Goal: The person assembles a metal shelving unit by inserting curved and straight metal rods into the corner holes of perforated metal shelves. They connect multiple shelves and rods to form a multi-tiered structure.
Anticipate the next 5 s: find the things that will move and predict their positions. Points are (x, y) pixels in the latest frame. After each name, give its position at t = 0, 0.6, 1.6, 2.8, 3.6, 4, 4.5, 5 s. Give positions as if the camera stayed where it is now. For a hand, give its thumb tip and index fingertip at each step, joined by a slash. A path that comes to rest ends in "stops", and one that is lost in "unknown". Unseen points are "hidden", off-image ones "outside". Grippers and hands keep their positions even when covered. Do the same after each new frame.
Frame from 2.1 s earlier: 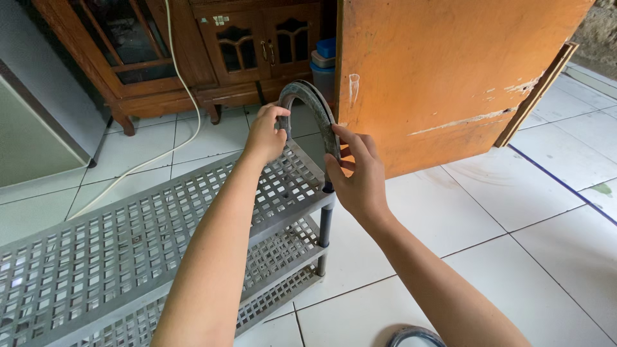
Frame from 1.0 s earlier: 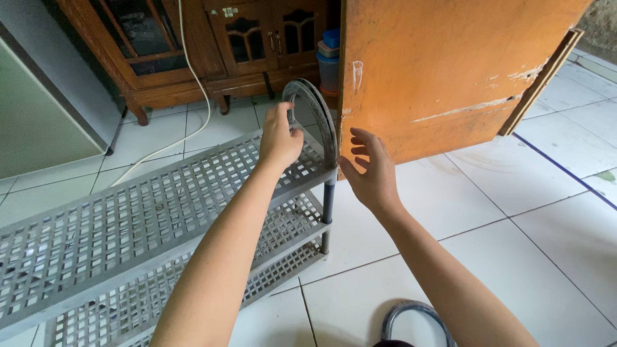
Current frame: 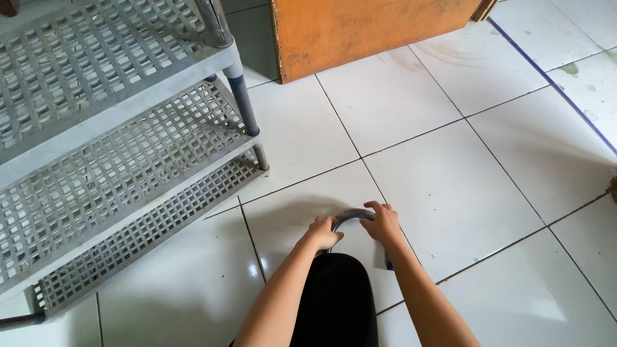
dark gray U-shaped rod: (355, 213) (336, 201) outside outside outside outside outside outside
left hand: (341, 236)/(334, 220) (312, 234)/(304, 219) outside outside outside outside outside outside
right hand: (362, 222)/(366, 204) (362, 210)/(359, 197) outside outside outside outside outside outside

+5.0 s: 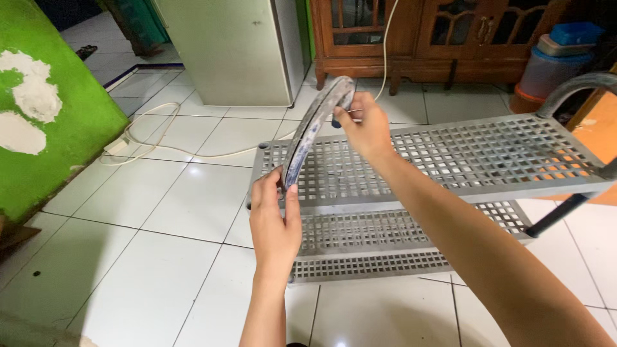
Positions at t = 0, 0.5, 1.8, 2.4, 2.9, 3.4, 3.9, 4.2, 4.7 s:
dark gray U-shaped rod: (593, 82) (593, 82) (593, 82) (593, 82) (593, 82) (577, 84) (597, 77) (598, 70) outside
dark gray U-shaped rod: (318, 114) (569, 150) (605, 342) outside stops
left hand: (293, 187)/(282, 168) (495, 194)/(490, 164) (545, 343)/(540, 329) (611, 314)/(616, 303) (608, 118)/outside (531, 109)/(517, 96) (549, 93)/(542, 83) (547, 91)/(538, 84) (603, 95)/(600, 80)
right hand: (336, 110)/(346, 102) (603, 165)/outside outside outside outside outside outside outside outside

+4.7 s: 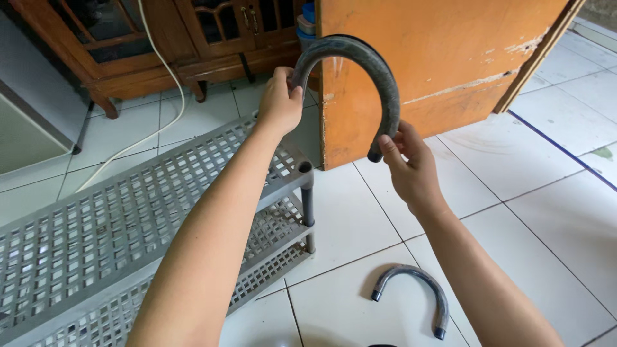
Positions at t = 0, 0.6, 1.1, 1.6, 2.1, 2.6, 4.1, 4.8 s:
dark gray U-shaped rod: (349, 46) (425, 181) (375, 240) (364, 239) stops
gray perforated shelf: (125, 227) (125, 227) (125, 227) (125, 227) (125, 227) (125, 227) (135, 206) (144, 210)
left hand: (299, 87)/(293, 73) (388, 209)/(382, 205) (350, 272)/(341, 263) (346, 287)/(334, 271) (328, 277)/(319, 252) (149, 331)/(100, 311) outside outside
right hand: (381, 138)/(383, 122) (459, 223)/(461, 219) (409, 256)/(410, 252) (401, 259)/(401, 250) (364, 242)/(363, 227) (135, 316)/(123, 298) outside outside

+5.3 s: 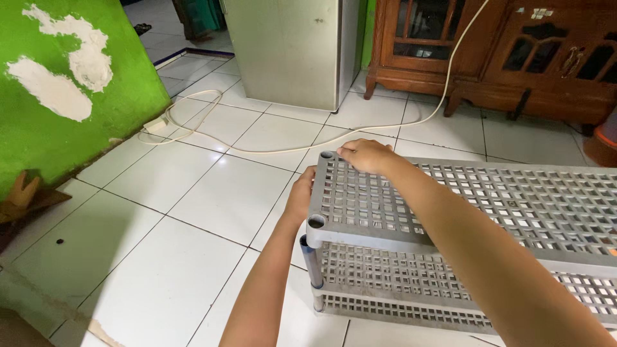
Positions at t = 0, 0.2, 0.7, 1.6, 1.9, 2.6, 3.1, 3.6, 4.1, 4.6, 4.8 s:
gray perforated shelf: (477, 202) (476, 205) (480, 208) (482, 210) (476, 202) (502, 214) (503, 213) (528, 217) (495, 208) (491, 199) (500, 200)
left hand: (327, 188)/(325, 171) (327, 184)/(326, 170) (328, 182)/(325, 161) (321, 169)/(338, 183) (323, 174)/(335, 178) (260, 203)/(256, 191) (458, 279)/(461, 280) (445, 251)/(450, 246) (427, 238)/(424, 228) (432, 225)/(426, 213) (443, 229)/(436, 218)
right hand: (339, 151)/(341, 155) (336, 152)/(340, 159) (332, 149)/(335, 157) (329, 147)/(337, 161) (322, 125)/(338, 136) (334, 127)/(350, 147) (332, 123)/(348, 146) (361, 146)/(366, 130) outside outside outside

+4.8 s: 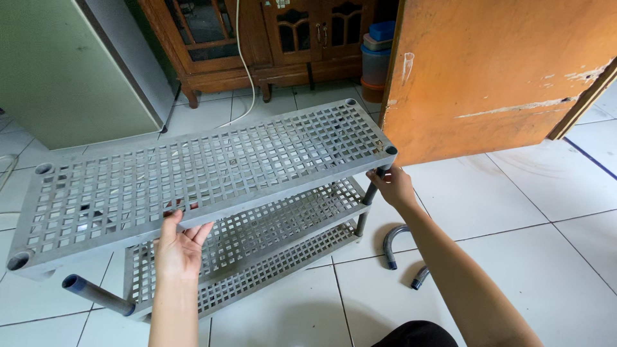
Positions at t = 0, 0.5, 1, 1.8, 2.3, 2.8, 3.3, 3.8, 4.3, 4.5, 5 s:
gray perforated shelf: (222, 173) (214, 169) (207, 165) (202, 160) (216, 189) (224, 191) (222, 196) (230, 199) (241, 185) (237, 179) (243, 176)
left hand: (179, 213)/(179, 206) (173, 209)/(176, 201) (170, 200)/(169, 194) (169, 193)/(170, 187) (178, 224)/(183, 217) (180, 231)/(186, 224) (389, 172)/(371, 165) (379, 152)/(381, 152) (374, 127)/(376, 125) (374, 131)/(376, 125) (380, 130)/(382, 125)
right hand: (368, 175)/(377, 173) (369, 174)/(376, 170) (368, 174)/(373, 174) (375, 164)/(373, 160) (373, 165)/(377, 162) (371, 169)/(374, 160) (373, 166)/(376, 160) (371, 171)/(374, 158) (361, 176)/(368, 161) (367, 168)/(369, 161) (372, 179)/(372, 159)

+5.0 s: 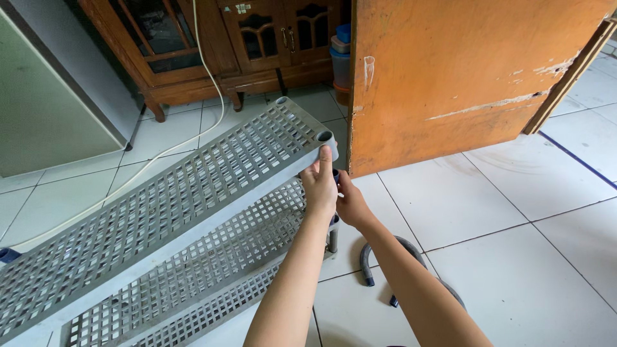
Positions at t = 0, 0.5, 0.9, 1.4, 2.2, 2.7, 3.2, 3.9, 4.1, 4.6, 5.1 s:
dark gray U-shaped rod: (448, 288) (448, 288) (448, 288) (448, 288) (448, 288) (448, 288) (448, 288) (448, 288) (442, 286) (438, 297) (434, 300)
gray perforated shelf: (169, 210) (168, 212) (166, 214) (150, 218) (170, 228) (163, 183) (370, 125) (467, 220) (473, 242) (478, 262) (465, 262)
left hand: (326, 148)/(331, 141) (327, 151)/(331, 141) (329, 152)/(331, 142) (335, 153)/(328, 143) (117, 269)/(132, 264) (140, 212)/(139, 208) (352, 157)/(346, 144) (448, 244)/(430, 232) (426, 290)/(412, 269) (417, 298)/(420, 281) (411, 298)/(415, 283)
right hand: (331, 195)/(330, 174) (332, 196)/(330, 179) (335, 197)/(329, 181) (303, 199)/(306, 150) (247, 211)/(227, 203) (296, 186)/(275, 171) (475, 225)/(468, 213) (511, 269)/(505, 266) (498, 277)/(494, 276) (485, 290)/(482, 287) (475, 296)/(473, 294)

